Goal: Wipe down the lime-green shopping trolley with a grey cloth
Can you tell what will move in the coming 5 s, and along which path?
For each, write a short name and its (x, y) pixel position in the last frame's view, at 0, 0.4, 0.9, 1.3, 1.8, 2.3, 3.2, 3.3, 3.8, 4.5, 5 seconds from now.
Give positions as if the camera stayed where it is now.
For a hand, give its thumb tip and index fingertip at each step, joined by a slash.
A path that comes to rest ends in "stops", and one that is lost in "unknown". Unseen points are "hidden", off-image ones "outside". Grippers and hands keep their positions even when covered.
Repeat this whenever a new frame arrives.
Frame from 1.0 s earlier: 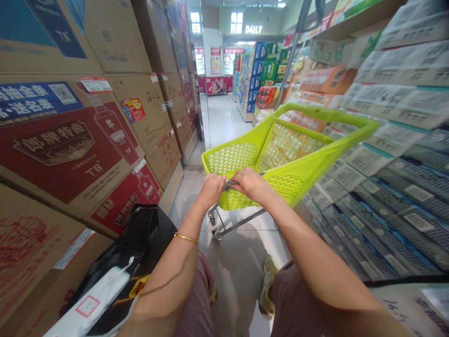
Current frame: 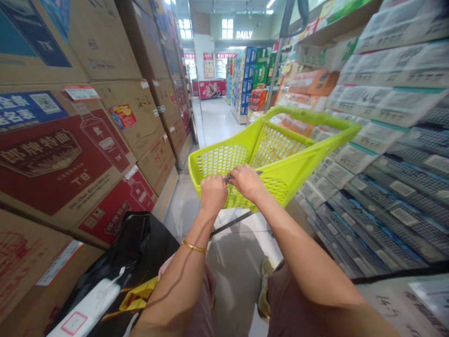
lime-green shopping trolley: (261, 167) (258, 166) (257, 167) (257, 165) (255, 167) (254, 164) (251, 165) stops
grey cloth: (230, 178) (237, 175) (220, 178) (239, 176) (223, 178) (235, 175) (228, 175) (227, 175) (229, 175) (236, 173) (237, 171)
left hand: (223, 178)/(222, 183) (214, 174)/(214, 183) (212, 177)/(214, 184) (212, 176)/(214, 185) (212, 176)/(214, 185) (219, 174)/(220, 181) (221, 174)/(223, 182) (220, 173)/(222, 182) (221, 173)/(223, 181) (215, 171)/(216, 180) (231, 169)/(233, 176)
right hand: (229, 180)/(231, 179) (238, 177)/(238, 175) (218, 181)/(218, 182) (242, 176)/(241, 175) (224, 181)/(224, 179) (238, 175)/(237, 176) (226, 177)/(226, 178) (228, 177)/(227, 178) (231, 176)/(232, 178) (239, 172)/(241, 174) (241, 171)/(241, 173)

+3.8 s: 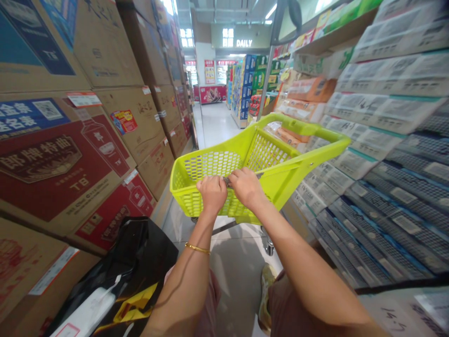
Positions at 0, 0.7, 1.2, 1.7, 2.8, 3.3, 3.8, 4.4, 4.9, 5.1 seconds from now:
grey cloth: (228, 181) (236, 179) (236, 177) (239, 178) (256, 174) (242, 176) (251, 172) (276, 164) (253, 171) (272, 165)
left hand: (220, 179)/(223, 187) (214, 177)/(215, 186) (231, 175)/(233, 181) (234, 176)/(237, 182) (235, 174)/(235, 181) (233, 174)/(234, 181) (239, 172)/(239, 178) (247, 169)/(247, 175) stops
right hand: (231, 182)/(231, 183) (239, 178)/(240, 179) (240, 177)/(240, 179) (240, 177)/(240, 180) (260, 172)/(258, 173) (245, 176)/(244, 177) (254, 172)/(253, 173) (281, 163)/(276, 161) (254, 171)/(251, 172) (276, 164)/(270, 164)

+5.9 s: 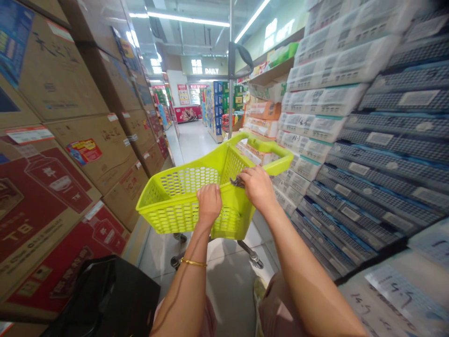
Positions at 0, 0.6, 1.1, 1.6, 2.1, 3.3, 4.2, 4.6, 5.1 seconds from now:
lime-green shopping trolley: (219, 190) (217, 190) (217, 189) (217, 188) (217, 190) (211, 189) (206, 192) (204, 195) (201, 196)
grey cloth: (238, 182) (230, 184) (237, 179) (245, 174) (244, 171) (240, 166) (231, 177) (228, 178) (226, 177)
left hand: (217, 187)/(219, 193) (216, 186)/(217, 192) (223, 183)/(222, 185) (236, 174)/(237, 182) (235, 175)/(238, 183) (214, 175)/(217, 185) (221, 174)/(225, 178) (219, 175)/(223, 179) (216, 177)/(221, 184)
right hand: (240, 180)/(236, 179) (234, 182)/(229, 180) (242, 178)/(237, 176) (250, 178)/(240, 172) (244, 179)/(239, 173) (245, 175)/(237, 166) (232, 187)/(227, 184) (231, 188)/(225, 184) (228, 189)/(224, 183)

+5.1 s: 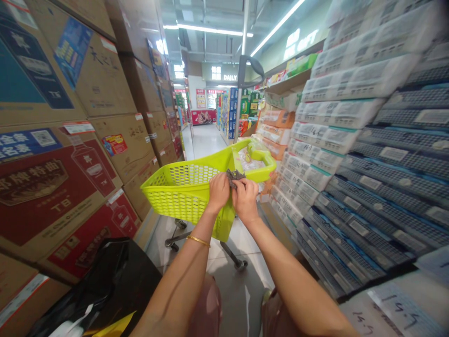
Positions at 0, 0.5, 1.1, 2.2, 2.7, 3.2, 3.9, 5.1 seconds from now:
grey cloth: (235, 177) (244, 169) (233, 172) (249, 167) (239, 170) (243, 170) (249, 169) (249, 168)
left hand: (225, 176)/(229, 183) (228, 176)/(231, 183) (227, 178)/(230, 186) (227, 176)/(230, 184) (218, 176)/(222, 183) (238, 174)/(243, 180) stops
right hand: (235, 188)/(232, 182) (247, 175)/(245, 169) (228, 179)/(227, 177) (250, 170)/(249, 170) (237, 177)/(236, 173) (240, 178)/(240, 173) (244, 185)/(238, 178) (246, 183)/(240, 175)

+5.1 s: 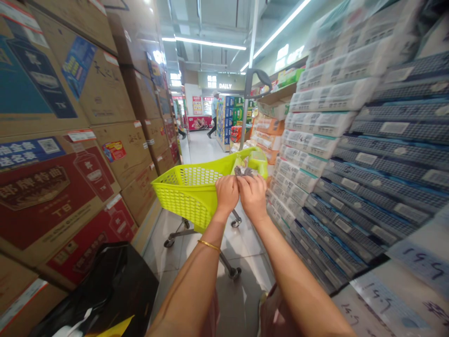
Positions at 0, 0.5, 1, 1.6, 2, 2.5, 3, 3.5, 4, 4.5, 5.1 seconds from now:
lime-green shopping trolley: (209, 192) (207, 192) (215, 192) (221, 187) (221, 189) (221, 188) (220, 187) (215, 186) (211, 182) stops
grey cloth: (242, 172) (249, 174) (245, 180) (231, 180) (247, 174) (218, 175) (215, 174) (221, 170) (204, 173) (203, 175) (200, 173)
left hand: (235, 178)/(237, 186) (234, 177)/(237, 186) (223, 176)/(228, 184) (226, 176)/(230, 185) (217, 173)/(217, 187) (211, 173)/(212, 186) (208, 172)/(210, 184) (203, 171)/(201, 183) (196, 172)/(192, 180) (200, 170)/(201, 181) (197, 172)/(197, 181)
right hand: (239, 185)/(235, 179) (256, 171)/(251, 168) (252, 172)/(247, 170) (237, 176)/(232, 172) (249, 172)/(246, 168) (219, 180)/(216, 177) (217, 180)/(210, 177) (222, 169)/(221, 157) (202, 179)/(202, 174) (205, 177)/(199, 172) (201, 174)/(195, 171)

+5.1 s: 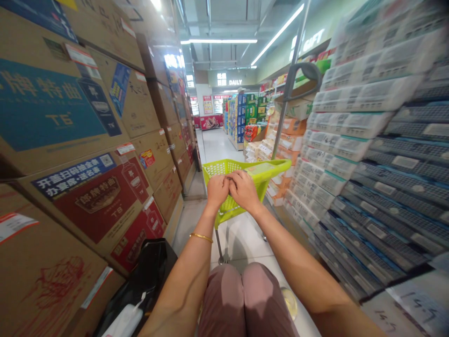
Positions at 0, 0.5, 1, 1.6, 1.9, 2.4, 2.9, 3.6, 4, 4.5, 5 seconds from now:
grey cloth: (230, 180) (243, 176) (228, 179) (227, 181) (241, 175) (230, 176) (227, 178) (230, 181) (250, 178) (231, 178) (244, 176)
left hand: (226, 178)/(227, 187) (220, 179)/(217, 188) (221, 178)/(220, 189) (219, 179)/(216, 188) (216, 180)/(212, 188) (206, 180)/(201, 189) (216, 174)/(215, 179) (224, 176)/(222, 184) stops
right hand: (232, 181)/(226, 178) (243, 177)/(239, 174) (231, 184)/(226, 180) (227, 184)/(223, 181) (244, 176)/(238, 175) (233, 180)/(228, 179) (228, 182)/(225, 180) (228, 182)/(225, 180) (250, 177)/(248, 176) (230, 181)/(229, 180) (242, 177)/(239, 177)

